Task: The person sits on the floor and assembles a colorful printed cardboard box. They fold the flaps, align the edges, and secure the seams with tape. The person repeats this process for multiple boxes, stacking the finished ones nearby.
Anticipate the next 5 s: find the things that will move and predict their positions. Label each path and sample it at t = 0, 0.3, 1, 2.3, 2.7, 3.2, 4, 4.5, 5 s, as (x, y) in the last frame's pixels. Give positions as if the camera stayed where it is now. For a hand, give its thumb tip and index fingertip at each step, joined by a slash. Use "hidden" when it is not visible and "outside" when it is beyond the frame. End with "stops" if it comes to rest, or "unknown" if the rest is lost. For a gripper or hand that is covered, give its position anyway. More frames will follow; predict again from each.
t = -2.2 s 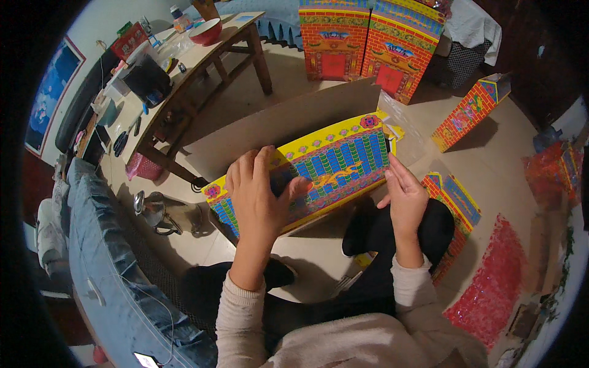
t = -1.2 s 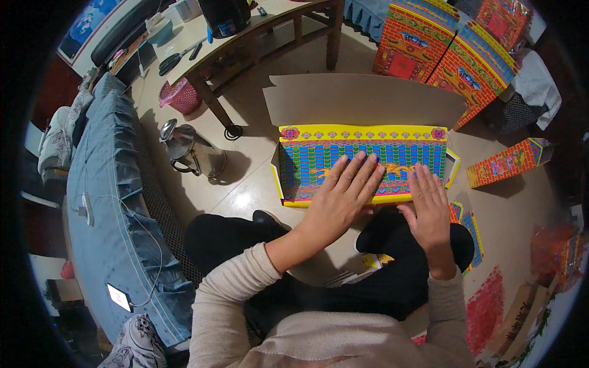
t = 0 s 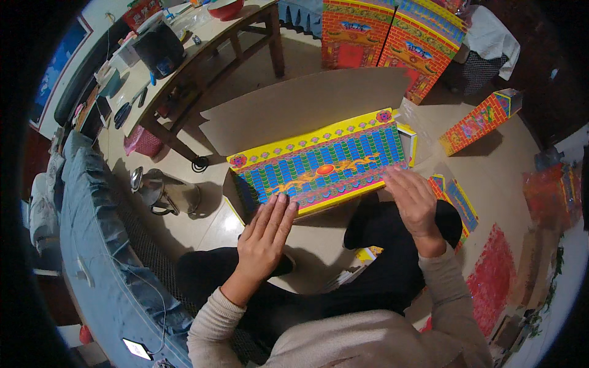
colorful house-shaped cardboard box with blue roof flaps: (318, 161) (319, 161) (315, 160) (308, 183) (273, 168) (236, 151) (260, 167) (271, 173) (271, 175)
left hand: (281, 223)/(293, 202) (280, 227)/(291, 205) (280, 233)/(292, 212) (248, 179)/(251, 154) (206, 236)/(223, 218) (323, 204)/(330, 196) (338, 143)/(329, 137) (354, 157)/(351, 153) (364, 163)/(362, 156)
right hand: (390, 188)/(387, 177) (395, 186)/(394, 178) (396, 143)/(405, 121) (399, 139)/(398, 132) (314, 55)/(301, 48) (199, 81)/(190, 93) (369, 141)/(361, 135) (363, 146)/(356, 144) (350, 174)/(353, 159)

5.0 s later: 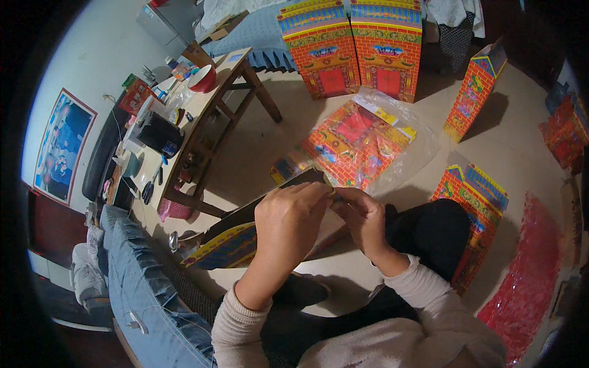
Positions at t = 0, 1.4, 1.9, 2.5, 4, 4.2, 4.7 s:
colorful house-shaped cardboard box with blue roof flaps: (256, 228) (238, 258) (245, 256) (249, 258) (277, 233) (275, 233) (272, 236)
left hand: (325, 200)/(322, 195) (218, 263)/(213, 257) (226, 259)/(221, 250) (237, 264)/(231, 260) (230, 269)/(227, 262) (231, 268)/(228, 263) (239, 268)/(231, 270)
right hand: (330, 207)/(329, 193) (252, 251)/(220, 242) (223, 265)/(219, 256) (217, 271)/(210, 263) (334, 203)/(329, 169) (336, 192)/(336, 158) (312, 226)/(288, 215)

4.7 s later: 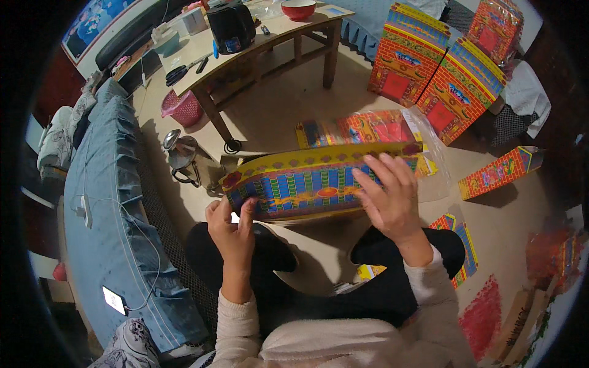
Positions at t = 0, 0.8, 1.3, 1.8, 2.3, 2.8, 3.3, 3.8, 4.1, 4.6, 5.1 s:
colorful house-shaped cardboard box with blue roof flaps: (318, 184) (317, 174) (319, 178) (320, 176) (322, 175) (320, 173) (321, 175) (320, 170) (333, 185) (329, 180) (349, 177)
left hand: (253, 200)/(241, 197) (263, 197)/(243, 165) (288, 224)/(301, 200) (274, 227)/(287, 206) (274, 225)/(283, 208) (271, 228)/(282, 208) (273, 233)/(288, 210) (267, 230)/(256, 207) (253, 212)/(220, 183) (230, 186)/(233, 159) (370, 204)/(378, 189)
right hand: (361, 194)/(356, 172) (341, 216)/(347, 172) (345, 223)/(349, 184) (362, 219)/(367, 188) (377, 217)/(379, 193) (389, 192)/(393, 173) (390, 152)/(402, 143) (386, 150)/(393, 147) (409, 175)/(410, 170) (423, 179)/(422, 175) (432, 201)/(427, 188)

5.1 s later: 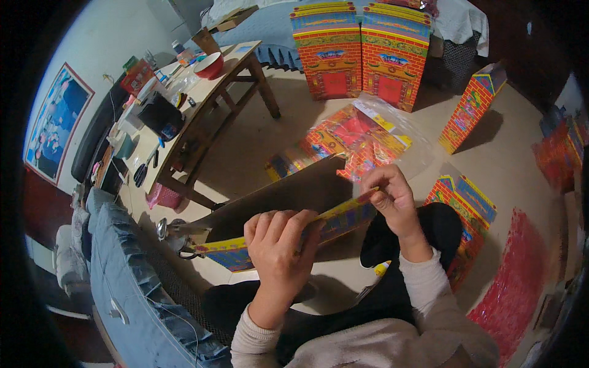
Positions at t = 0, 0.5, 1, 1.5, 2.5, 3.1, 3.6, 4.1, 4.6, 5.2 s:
colorful house-shaped cardboard box with blue roof flaps: (281, 216) (288, 223) (298, 245) (287, 242) (272, 200) (275, 199) (278, 197) stops
left hand: (315, 228)/(310, 214) (343, 227)/(343, 212) (350, 282)/(359, 265) (325, 287)/(331, 274) (280, 230)/(287, 221) (303, 247)/(310, 234) (302, 240)/(304, 230) (308, 233)/(310, 223) (312, 226)/(311, 219) (310, 231)/(317, 216)
right hand: (374, 198)/(368, 185) (358, 218)/(363, 207) (370, 227)/(371, 203) (347, 269)/(317, 219) (345, 182)/(358, 164) (320, 252)/(320, 244) (330, 217)/(325, 190) (328, 211)/(322, 198) (328, 208)/(327, 202) (327, 222)/(327, 214)

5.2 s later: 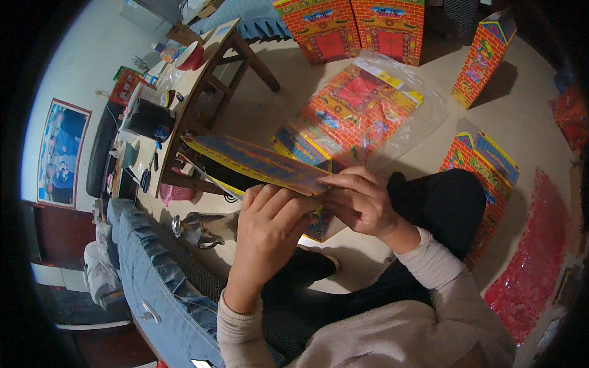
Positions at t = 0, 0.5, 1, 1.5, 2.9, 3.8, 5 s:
colorful house-shaped cardboard box with blue roof flaps: (267, 182) (267, 179) (268, 180) (270, 179) (273, 173) (284, 172) (288, 172)
left hand: (308, 219)/(311, 203) (308, 210)/(305, 203) (309, 212)/(304, 207) (307, 209)/(303, 207) (311, 201)/(311, 192) (302, 199)/(307, 190) (305, 200)/(314, 192)
right hand: (329, 204)/(327, 196) (326, 207)/(329, 195) (318, 217)/(320, 200) (321, 214)/(324, 198) (324, 209)/(333, 205) (341, 202)/(346, 194) (335, 201)/(343, 193)

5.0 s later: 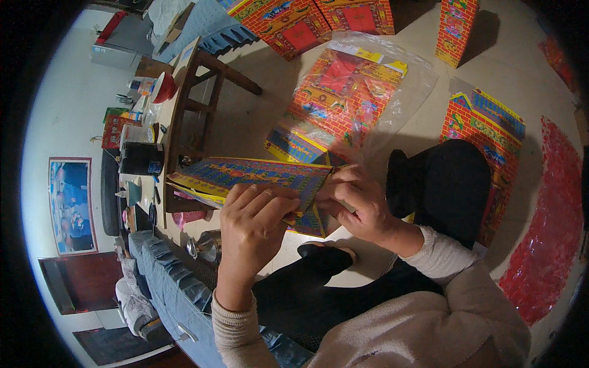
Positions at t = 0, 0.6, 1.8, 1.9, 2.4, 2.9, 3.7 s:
left hand: (285, 212)/(290, 205) (289, 213)/(291, 207) (297, 212)/(296, 202) (296, 210)/(297, 201) (292, 209)/(298, 201) stops
right hand: (320, 205)/(323, 197) (318, 210)/(325, 197) (320, 211)/(327, 204) (321, 204)/(330, 197) (327, 202)/(331, 194) (333, 180)/(333, 165) (335, 174)/(335, 164)

